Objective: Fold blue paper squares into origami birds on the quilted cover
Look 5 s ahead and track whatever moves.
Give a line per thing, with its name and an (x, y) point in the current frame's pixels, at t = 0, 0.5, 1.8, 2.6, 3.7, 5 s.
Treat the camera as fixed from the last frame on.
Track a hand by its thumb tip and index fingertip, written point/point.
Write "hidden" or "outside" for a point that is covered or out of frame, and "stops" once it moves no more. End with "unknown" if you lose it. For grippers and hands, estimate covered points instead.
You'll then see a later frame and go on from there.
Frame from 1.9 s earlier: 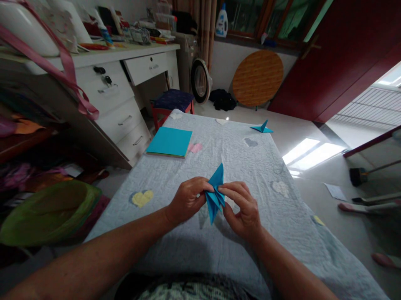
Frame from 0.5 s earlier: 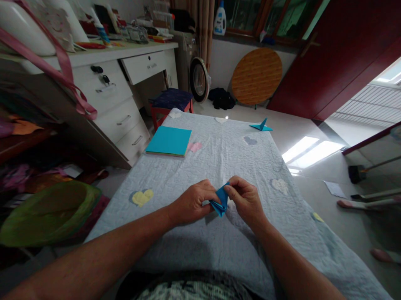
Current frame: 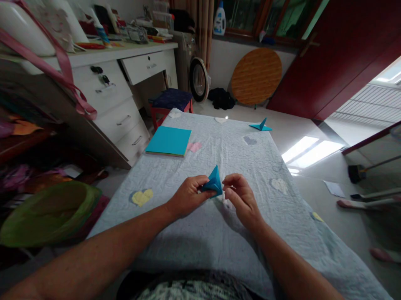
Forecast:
folded blue origami paper: (214, 183) (213, 181) (216, 194) (216, 191) (215, 195) (216, 195)
left hand: (218, 194)/(216, 195) (219, 192)/(215, 195) (222, 203)/(218, 202) (223, 200)/(220, 196) (224, 198)/(225, 200) (224, 202)/(220, 203)
right hand: (227, 188)/(226, 184) (221, 191)/(221, 193) (220, 190)/(225, 195) (220, 190)/(226, 189) (223, 191)/(219, 192) (226, 187)/(224, 191)

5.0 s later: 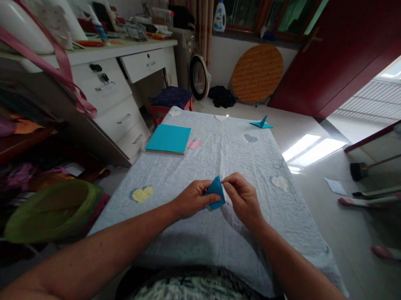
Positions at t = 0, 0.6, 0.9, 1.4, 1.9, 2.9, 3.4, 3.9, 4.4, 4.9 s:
left hand: (223, 199)/(220, 200) (223, 199)/(217, 200) (219, 198)/(216, 197) (221, 197)/(218, 193) (219, 194)/(215, 196) (221, 199)/(214, 197) (219, 202)/(214, 195) (219, 203)/(215, 197) (220, 197)/(215, 194) (218, 198)/(214, 176)
right hand: (226, 184)/(224, 188) (223, 190)/(222, 194) (223, 190)/(219, 193) (222, 190)/(219, 191) (221, 190)/(219, 191) (222, 190)/(220, 194) (221, 190)/(218, 191) (220, 192)/(219, 195) (223, 192)/(221, 195) (222, 191)/(219, 190)

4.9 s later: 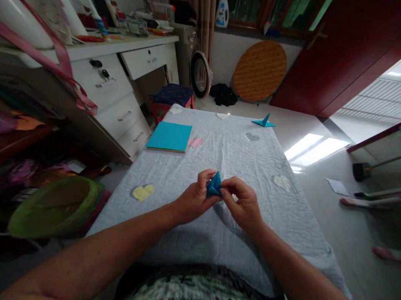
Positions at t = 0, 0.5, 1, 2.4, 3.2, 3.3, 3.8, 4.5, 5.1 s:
left hand: (219, 197)/(216, 174) (216, 192)/(217, 178) (217, 191)/(217, 185) (214, 187)/(216, 187) (216, 189)/(214, 182) (216, 189)/(216, 184) (215, 191)/(219, 191) (218, 194)/(219, 192) (215, 192)/(218, 197)
right hand: (223, 190)/(220, 189) (224, 187)/(225, 183) (224, 187)/(221, 188) (226, 186)/(221, 189) (226, 189)/(219, 190) (226, 189)/(219, 191) (225, 187)/(224, 190) (226, 191)/(224, 195) (224, 193)/(219, 197)

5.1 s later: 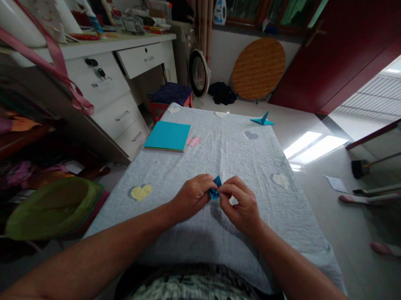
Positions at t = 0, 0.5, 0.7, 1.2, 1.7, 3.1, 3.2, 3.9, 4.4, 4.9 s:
folded blue origami paper: (215, 188) (215, 192) (215, 192) (215, 192) (215, 189) (218, 188) (215, 182) (215, 183) (208, 194) (211, 186)
left hand: (214, 191)/(217, 196) (214, 193)/(215, 199) (212, 193)/(215, 198) (212, 193)/(215, 199) (212, 192)/(216, 197) (212, 190)/(216, 196) (211, 188)/(214, 193) (217, 186)/(208, 192) (213, 179)/(207, 184) (206, 172)/(202, 174)
right hand: (222, 192)/(217, 196) (222, 197)/(218, 202) (222, 199)/(218, 203) (223, 199)/(219, 204) (221, 200)/(218, 197) (224, 203)/(215, 204) (225, 201)/(218, 199) (220, 182)/(222, 188) (214, 191)/(220, 200) (219, 182)/(224, 193)

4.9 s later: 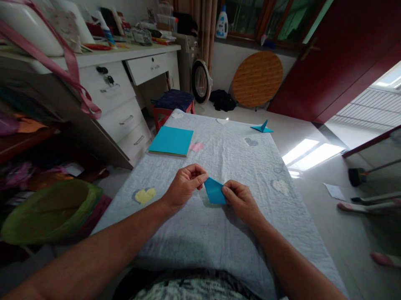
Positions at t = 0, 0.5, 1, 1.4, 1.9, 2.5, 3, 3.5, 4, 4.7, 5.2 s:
folded blue origami paper: (214, 191) (215, 168) (212, 171) (212, 169) (210, 172) (213, 180) stops
left hand: (210, 177)/(205, 178) (204, 174)/(204, 172) (205, 185)/(213, 181) (211, 185)/(217, 180) (203, 177)/(214, 165) (211, 180)/(214, 174) (208, 177)/(207, 178) (207, 174)/(204, 175) (208, 185)/(211, 182) (206, 187)/(210, 183) (204, 181)/(209, 181)
right hand: (222, 187)/(226, 197) (225, 185)/(228, 179) (223, 197)/(218, 191) (220, 175)/(211, 169) (218, 173)/(212, 174) (219, 178)/(211, 179) (219, 176)/(215, 176) (219, 173)/(217, 175) (216, 174)/(216, 173) (220, 174)/(219, 157) (216, 175)/(218, 176)

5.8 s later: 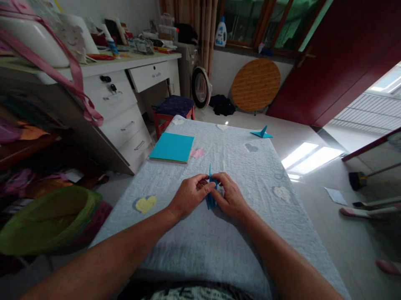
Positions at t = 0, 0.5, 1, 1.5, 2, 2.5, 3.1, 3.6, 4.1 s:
left hand: (216, 185)/(214, 181) (209, 178)/(204, 168) (211, 181)/(207, 167) (203, 192)/(209, 187) (207, 186)/(203, 188) (207, 186)/(207, 186) (203, 186)/(203, 185) (203, 185)/(203, 184) (210, 183)/(205, 181)
right hand: (213, 189)/(210, 181) (221, 190)/(210, 183) (218, 192)/(210, 189) (219, 189)/(212, 190) (216, 184)/(215, 186) (213, 185)/(216, 187) (221, 184)/(218, 169) (218, 183)/(215, 186) (215, 187)/(213, 185)

